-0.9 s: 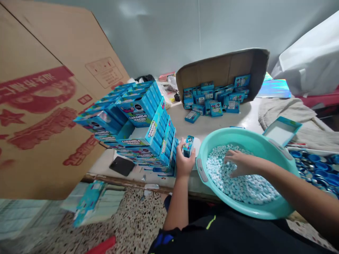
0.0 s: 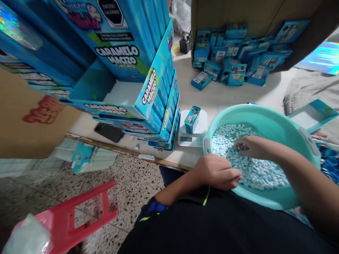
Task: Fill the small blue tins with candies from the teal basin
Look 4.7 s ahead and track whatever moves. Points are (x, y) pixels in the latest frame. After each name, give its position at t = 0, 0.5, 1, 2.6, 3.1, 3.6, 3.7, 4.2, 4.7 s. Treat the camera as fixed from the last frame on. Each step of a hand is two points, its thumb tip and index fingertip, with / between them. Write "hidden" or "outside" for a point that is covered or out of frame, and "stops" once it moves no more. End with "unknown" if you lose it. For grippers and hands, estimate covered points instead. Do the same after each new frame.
small blue candy tin: (192, 119) (192, 119) (229, 117) (196, 111) (194, 116) (194, 116) (194, 116) (194, 116) (190, 111)
left hand: (238, 178)/(237, 176) (202, 133)/(189, 122) (216, 126)/(233, 109) (199, 116)/(192, 105) (244, 166)/(245, 162) (227, 161)/(226, 159) (226, 160)/(224, 159) (235, 154)/(236, 148) (196, 114)/(184, 100)
right hand: (239, 154)/(236, 152) (232, 154)/(229, 148) (243, 137)/(240, 131) (238, 153)/(233, 143) (237, 159)/(232, 155) (242, 150)/(239, 151) (242, 149)/(239, 150) (241, 147)/(236, 151) (272, 152)/(261, 150)

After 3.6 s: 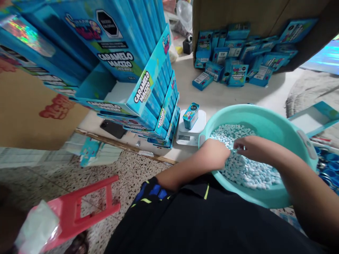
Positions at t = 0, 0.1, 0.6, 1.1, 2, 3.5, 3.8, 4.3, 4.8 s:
small blue candy tin: (191, 116) (191, 116) (191, 116) (187, 110) (200, 115) (193, 116) stops
left hand: (222, 160)/(221, 158) (220, 158)/(220, 158) (229, 153)/(230, 148) (193, 114)/(181, 99) (205, 119)/(203, 106) (227, 169)/(224, 169) (226, 169)/(224, 169) (235, 183)/(227, 175) (225, 174)/(227, 175)
right hand: (238, 150)/(235, 151) (238, 149)/(235, 150) (236, 146)/(232, 151) (264, 152)/(254, 150) (247, 153)/(243, 151) (244, 159)/(239, 158) (247, 157)/(242, 156) (244, 160)/(240, 157) (242, 163)/(237, 153)

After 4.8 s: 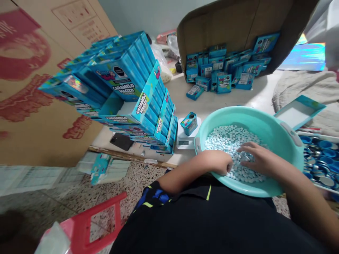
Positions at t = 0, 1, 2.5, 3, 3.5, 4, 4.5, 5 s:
left hand: (224, 173)/(227, 174) (227, 172)/(227, 173) (191, 111)/(192, 112) (185, 106)/(186, 107) (189, 109)/(189, 110) (203, 115)/(203, 115) (219, 154)/(221, 155) (221, 159)/(224, 160)
right hand: (241, 161)/(236, 152) (240, 160)/(235, 151) (239, 154)/(235, 151) (240, 158)/(236, 153) (241, 160)/(236, 154) (240, 158)/(236, 154) (241, 160)/(239, 158) (239, 158)/(239, 158)

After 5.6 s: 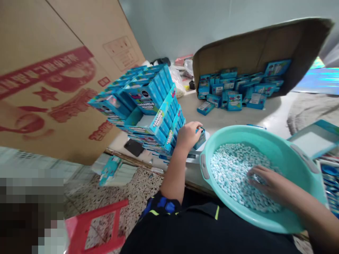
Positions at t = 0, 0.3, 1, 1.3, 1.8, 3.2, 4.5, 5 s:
left hand: (201, 131)/(202, 127) (199, 130)/(200, 130) (212, 133)/(215, 131) (243, 182)/(244, 172) unknown
right hand: (245, 178)/(246, 178) (244, 176)/(244, 177) (253, 180)/(246, 179) (253, 171)/(250, 175) (254, 165)/(254, 168) (249, 179)/(242, 169) (248, 175)/(247, 173) (253, 178)/(250, 180)

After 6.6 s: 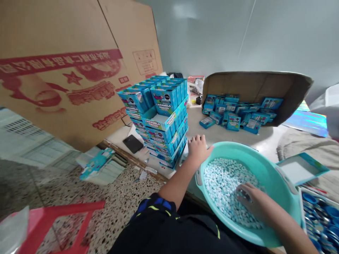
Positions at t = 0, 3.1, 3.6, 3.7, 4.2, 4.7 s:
small blue candy tin: hidden hidden (220, 130) (222, 130) (237, 162) (230, 154)
left hand: (213, 146)/(204, 138) (252, 125)/(243, 115) (223, 133)/(224, 126) (224, 131)/(226, 123) (237, 162)/(237, 147) (232, 144)/(223, 134)
right hand: (238, 195)/(236, 196) (232, 201)/(230, 184) (237, 205)/(234, 192) (239, 193)/(237, 183) (236, 143)/(232, 146) (232, 147)/(230, 145)

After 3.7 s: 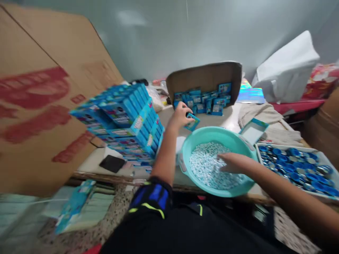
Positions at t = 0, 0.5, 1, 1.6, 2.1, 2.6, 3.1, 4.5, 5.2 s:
small blue candy tin: (192, 122) (210, 144) (202, 140) (198, 134) (194, 132) (196, 132) (199, 135) stops
left hand: (194, 122)/(193, 116) (209, 144)/(206, 132) (200, 131)/(193, 125) (207, 142)/(198, 125) (205, 140)/(197, 131) (205, 141)/(198, 129) (207, 146)/(199, 127) stops
right hand: (220, 169)/(217, 162) (205, 129)/(204, 133) (202, 133)/(201, 133) (204, 127)/(197, 137) (200, 148)/(201, 149) (202, 184)/(202, 181) (212, 189)/(209, 180) (195, 168)/(196, 167) (196, 177)/(190, 163)

